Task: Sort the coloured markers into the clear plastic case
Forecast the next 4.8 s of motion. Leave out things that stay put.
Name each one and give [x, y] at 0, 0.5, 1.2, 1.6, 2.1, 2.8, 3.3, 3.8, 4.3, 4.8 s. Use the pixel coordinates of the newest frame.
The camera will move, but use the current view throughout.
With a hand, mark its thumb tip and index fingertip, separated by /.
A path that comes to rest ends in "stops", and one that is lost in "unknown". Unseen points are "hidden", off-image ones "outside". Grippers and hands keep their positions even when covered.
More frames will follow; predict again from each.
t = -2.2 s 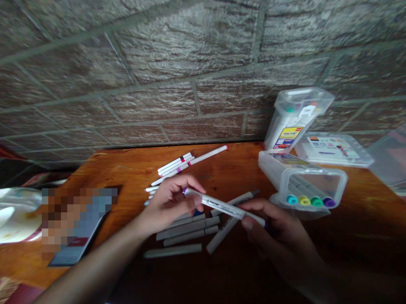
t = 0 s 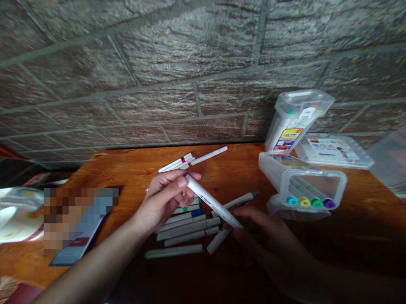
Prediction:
white marker with purple ends: [213, 203] [214, 217] [210, 211] [212, 218] [217, 214] [198, 198] [199, 195] [199, 197] [208, 193] [233, 213]
left hand: [190, 180]/[200, 176] [203, 212]/[210, 198] [196, 203]/[199, 191] [205, 226]/[204, 207] [208, 217]/[212, 202] [201, 204]/[200, 199] [203, 203]/[199, 196] [202, 202]/[199, 197] [197, 195]/[192, 188] [212, 211]/[219, 203]
right hand: [231, 229]/[224, 225] [229, 246]/[223, 244] [227, 241]/[223, 245] [228, 244]/[221, 248] [231, 240]/[225, 252] [234, 234]/[223, 223] [235, 236]/[225, 235] [234, 236]/[227, 240] [239, 220]/[236, 204] [246, 226]/[242, 215]

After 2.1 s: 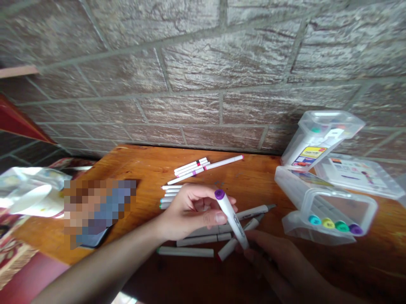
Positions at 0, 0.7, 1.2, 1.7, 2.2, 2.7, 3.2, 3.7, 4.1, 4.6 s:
white marker with purple ends: [233, 221] [221, 203] [220, 200] [220, 201] [227, 199] [251, 223] [244, 226] [235, 232] [228, 219] [243, 212]
left hand: [230, 222]/[234, 208] [222, 209]/[224, 204] [222, 209]/[221, 201] [222, 207]/[222, 201] [219, 199]/[214, 192] [228, 217]/[237, 210] [229, 217]/[242, 211] [228, 218]/[236, 212] [226, 213]/[226, 207] [232, 218]/[235, 209]
right hand: [244, 250]/[237, 261] [248, 244]/[236, 231] [249, 247]/[238, 244] [247, 247]/[240, 249] [256, 231]/[251, 215] [263, 238]/[259, 226] [260, 273]/[258, 224] [254, 268]/[241, 230] [252, 266]/[240, 236] [252, 245]/[248, 224]

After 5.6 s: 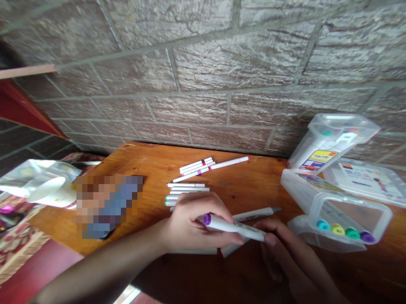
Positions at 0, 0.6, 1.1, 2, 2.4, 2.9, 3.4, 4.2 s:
white marker with purple ends: [237, 229] [244, 219] [233, 219] [256, 240] [252, 230] [253, 229] [250, 227] [253, 238]
left hand: [245, 245]/[235, 227] [230, 213]/[239, 205] [228, 215]/[233, 205] [237, 232]/[240, 225] [238, 231]/[239, 221] [237, 228]/[241, 215] [237, 229]/[234, 214] [240, 234]/[234, 211]
right hand: [263, 229]/[252, 238] [254, 258]/[251, 217] [253, 263]/[245, 234] [264, 264]/[260, 235] [269, 244]/[259, 238] [267, 244]/[259, 239] [267, 247]/[266, 241] [280, 266]/[274, 264]

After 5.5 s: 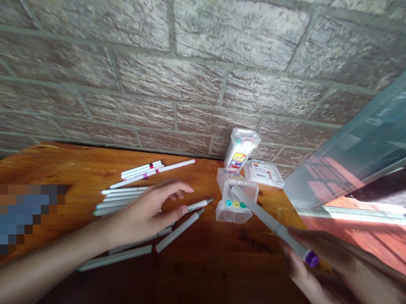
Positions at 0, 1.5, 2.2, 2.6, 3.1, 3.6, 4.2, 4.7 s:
left hand: [187, 207]/[192, 194] [204, 203]/[216, 187] [205, 205]/[216, 188] [204, 203]/[215, 190] [205, 202]/[215, 190] [205, 203]/[216, 191] [204, 204]/[215, 191] [199, 214]/[212, 198]

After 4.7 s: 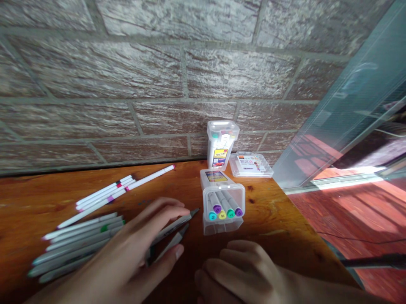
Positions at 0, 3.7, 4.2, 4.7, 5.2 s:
left hand: [176, 239]/[191, 214] [148, 264]/[161, 266] [136, 223]/[139, 232] [123, 201]/[133, 200] [138, 185]/[141, 180]
right hand: [199, 280]/[204, 285] [203, 288]/[215, 302] [204, 280]/[197, 298] [142, 248]/[139, 246] [140, 265]/[122, 257]

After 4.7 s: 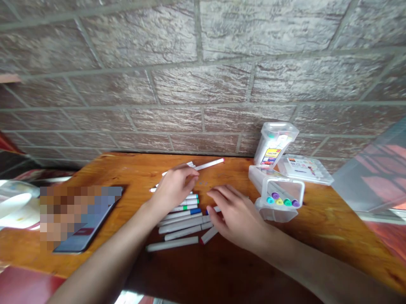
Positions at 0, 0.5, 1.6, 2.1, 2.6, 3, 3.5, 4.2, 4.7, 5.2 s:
white marker with pink ends: [207, 165] [205, 166] [213, 184] [211, 197] [207, 193] [209, 195] [209, 198] [209, 195] stops
left hand: [193, 178]/[198, 179] [198, 170]/[198, 167] [200, 188]/[198, 183] [197, 188]/[200, 189] [193, 186]/[197, 186] [196, 187]/[197, 189] [191, 181]/[183, 203] [191, 181]/[183, 200] [193, 183]/[190, 193] [192, 186]/[194, 189]
right hand: [211, 211]/[208, 210] [215, 220]/[203, 211] [226, 202]/[220, 199] [222, 198]/[219, 200] [224, 200]/[220, 198] [224, 198]/[220, 199] [226, 199]/[221, 199] [222, 201]/[222, 196] [228, 197]/[222, 197] [227, 196]/[222, 197]

